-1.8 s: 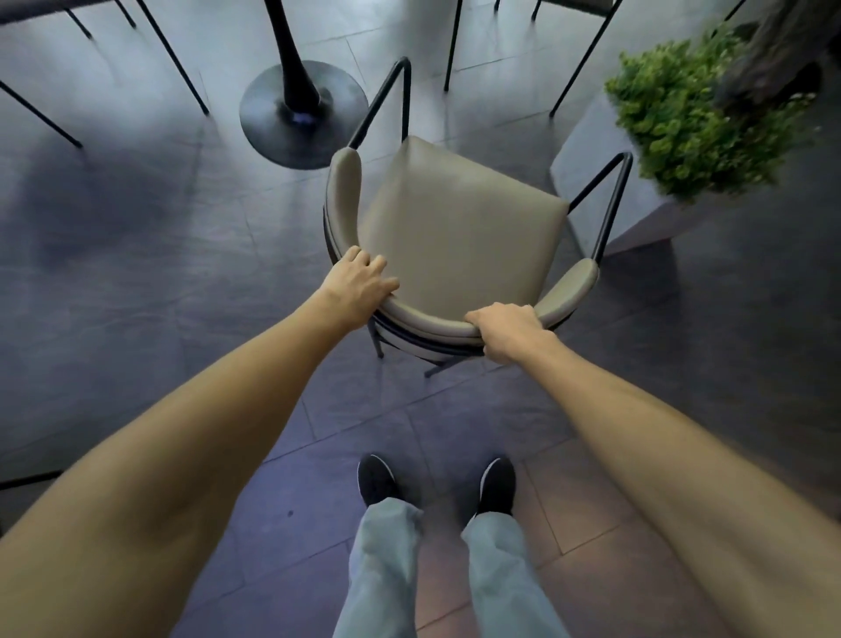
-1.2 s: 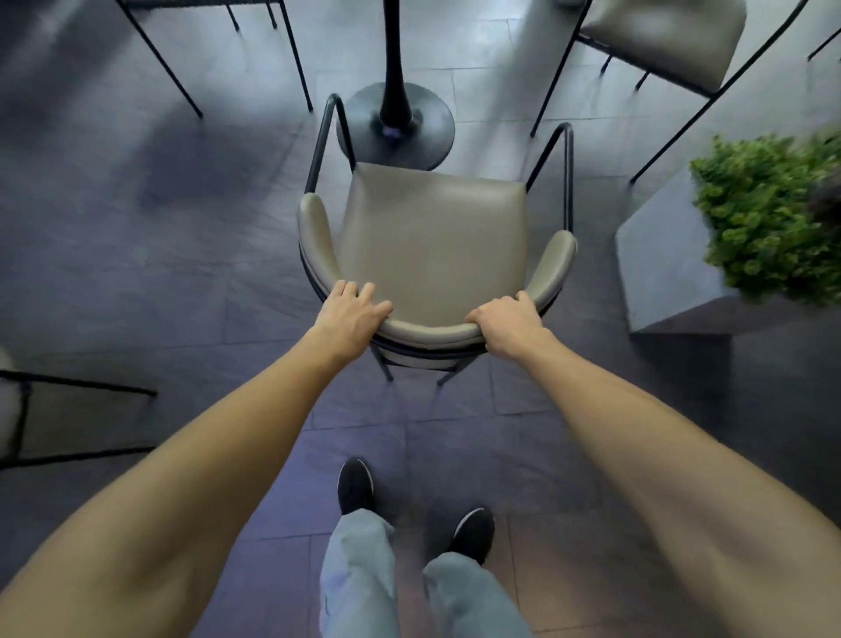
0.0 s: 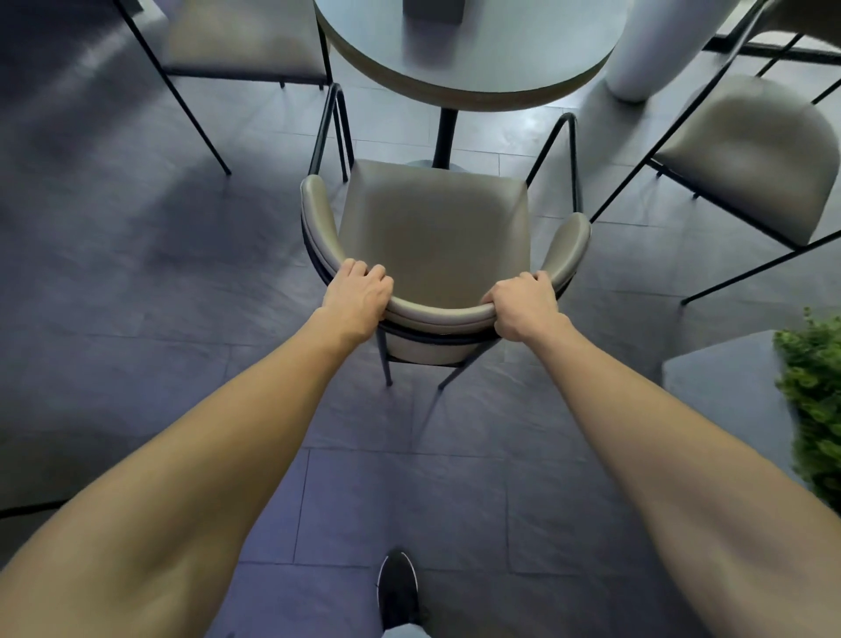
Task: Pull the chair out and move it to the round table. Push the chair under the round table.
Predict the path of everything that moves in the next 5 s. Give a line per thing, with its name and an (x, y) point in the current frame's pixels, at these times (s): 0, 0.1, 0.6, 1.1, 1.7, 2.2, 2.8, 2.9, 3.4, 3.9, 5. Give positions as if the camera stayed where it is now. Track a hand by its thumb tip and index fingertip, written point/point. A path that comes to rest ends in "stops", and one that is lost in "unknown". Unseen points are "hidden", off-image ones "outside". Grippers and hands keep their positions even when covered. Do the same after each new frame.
beige padded chair with black metal frame: (440, 243) (440, 235) (439, 223) (621, 103) stops
left hand: (373, 301)/(378, 289) (373, 288)/(378, 274) (378, 271)/(380, 253) (537, 174)/(517, 145) outside outside outside outside outside outside outside
right hand: (506, 312)/(482, 310) (505, 300)/(482, 299) (503, 282)/(485, 282) (638, 184)/(620, 162) outside outside outside outside outside outside outside

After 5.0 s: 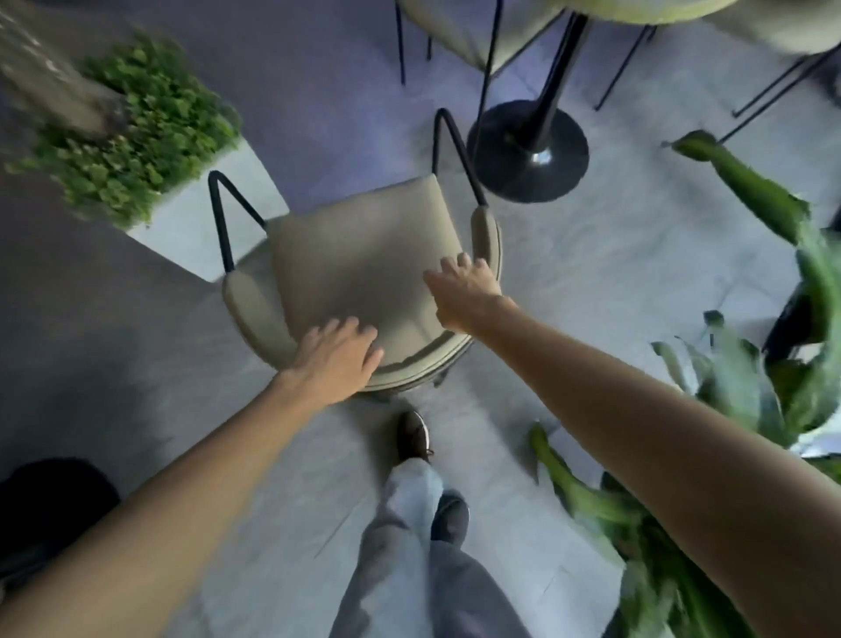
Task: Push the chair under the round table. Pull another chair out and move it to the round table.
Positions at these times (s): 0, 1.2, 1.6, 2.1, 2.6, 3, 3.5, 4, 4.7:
beige padded chair with black metal frame: (361, 283) (401, 254) (450, 222) (516, 196) (540, 177) (549, 173) (549, 170) (556, 192) (556, 192)
left hand: (380, 349)/(368, 337) (339, 329)/(351, 317) (366, 255)/(381, 245) (439, 192)/(454, 186) (495, 170)/(507, 165) (526, 172)/(543, 165) (581, 172)/(557, 156) outside outside
right hand: (444, 301)/(433, 276) (439, 314)/(447, 319) (464, 280)/(464, 280) (532, 235)/(528, 234) (591, 204)/(580, 208) (626, 192)/(616, 197) (629, 196)/(617, 179) outside outside

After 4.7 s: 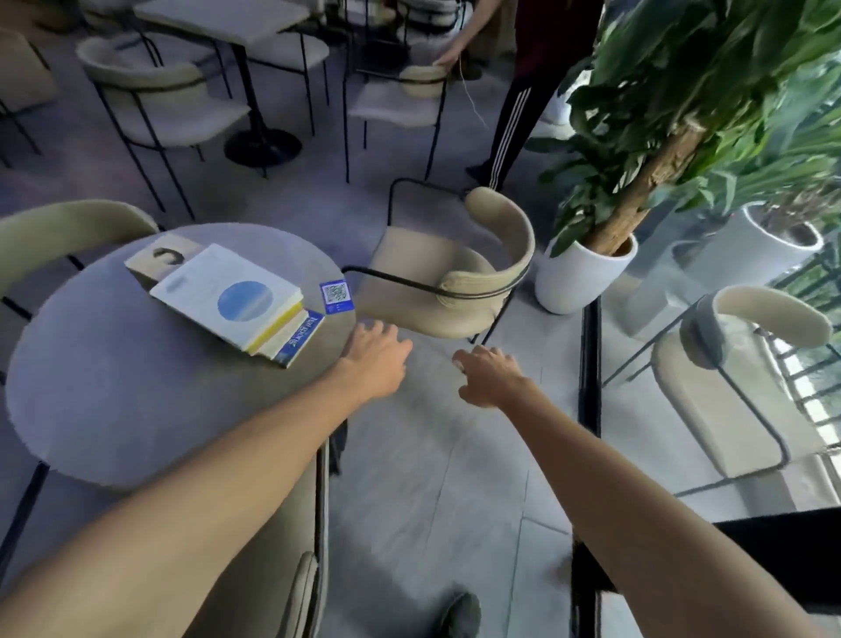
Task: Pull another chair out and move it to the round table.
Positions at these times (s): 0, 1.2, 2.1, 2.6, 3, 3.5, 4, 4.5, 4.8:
beige padded chair with black metal frame: (440, 274) (440, 274) (453, 267) (443, 297) (431, 314) (413, 317) (393, 319) (388, 315) (386, 315)
left hand: (404, 359)/(399, 342) (507, 227)/(495, 234) (535, 260)/(514, 279) (540, 268)/(525, 288) (529, 273)/(515, 296) (509, 274)/(492, 295) (486, 273)/(471, 295) (478, 267)/(462, 288) (474, 267)/(459, 288)
right hand: (462, 385)/(458, 356) (542, 216)/(520, 218) (524, 246)/(514, 256) (515, 251)/(506, 265) (498, 255)/(489, 270) (478, 252)/(471, 268) (456, 249)/(449, 267) (449, 241)/(446, 258) (446, 241)/(442, 259)

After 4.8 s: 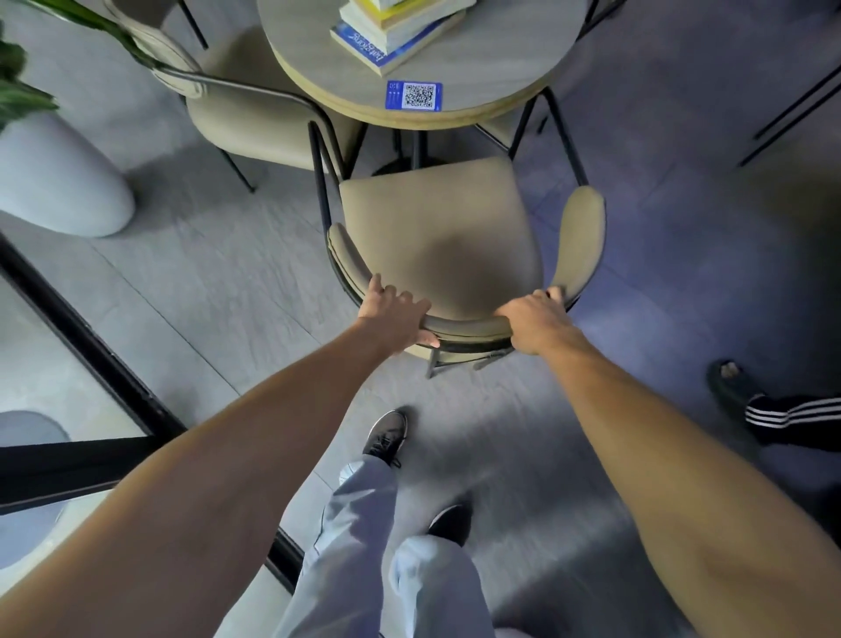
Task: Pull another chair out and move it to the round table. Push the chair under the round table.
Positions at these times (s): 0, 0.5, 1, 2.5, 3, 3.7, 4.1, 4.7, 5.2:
beige padded chair with black metal frame: (449, 247) (453, 249) (457, 250) (501, 272) stops
left hand: (438, 337)/(417, 306) (445, 337)/(421, 308) (451, 331)/(428, 303) outside/(603, 3) outside outside outside outside outside
right hand: (523, 326)/(494, 316) (531, 327)/(502, 318) (532, 323)/(506, 314) (705, 42)/(675, 30) outside outside outside outside outside

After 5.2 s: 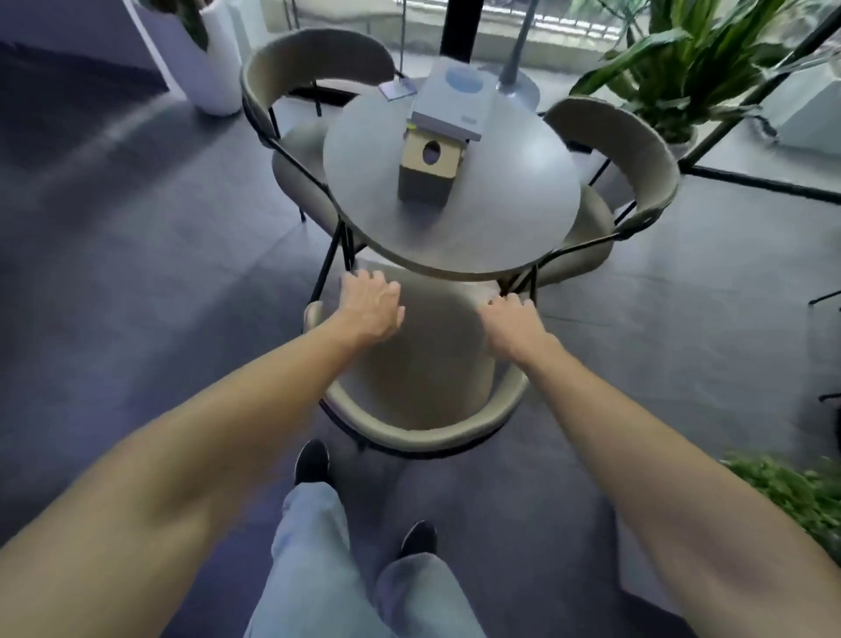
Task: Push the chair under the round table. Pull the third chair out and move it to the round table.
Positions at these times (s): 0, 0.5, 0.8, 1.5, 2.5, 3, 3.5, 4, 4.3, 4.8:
beige padded chair with black metal frame: (420, 353) (420, 353) (413, 358) (409, 369) (406, 387) (407, 386) (409, 385) (422, 404) stops
left hand: (403, 304)/(385, 288) (351, 427)/(351, 400) (371, 424)/(363, 415) (357, 454)/(356, 433) (347, 482)/(351, 460) (346, 481)/(351, 460) (354, 477)/(355, 460) (473, 401)/(477, 376) (613, 313)/(609, 298) (733, 185)/(721, 174)
right hand: (492, 334)/(485, 313) (468, 420)/(459, 412) (461, 437)/(446, 432) (454, 455)/(444, 448) (451, 486)/(439, 479) (450, 485)/(440, 481) (454, 495)/(443, 482) (558, 425)/(545, 400) (675, 338)/(649, 315) (788, 215)/(757, 201)

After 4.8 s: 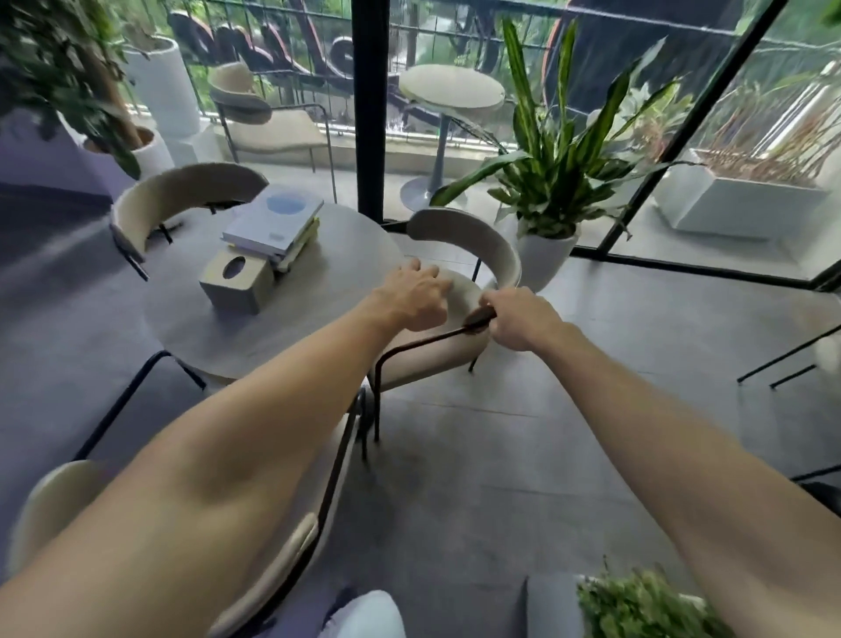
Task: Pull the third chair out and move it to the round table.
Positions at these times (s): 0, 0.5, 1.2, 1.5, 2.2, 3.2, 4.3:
left hand: (437, 298)/(445, 286) (467, 215)/(466, 212) (477, 207)/(463, 211) (509, 230)/(493, 239) (528, 246)/(514, 252) (534, 270)/(523, 263) (528, 226)/(520, 239)
right hand: (499, 323)/(483, 309) (510, 219)/(499, 215) (498, 190)/(478, 193) (510, 210)/(490, 213) (511, 228)/(499, 238) (510, 237)/(511, 248) (519, 220)/(505, 228)

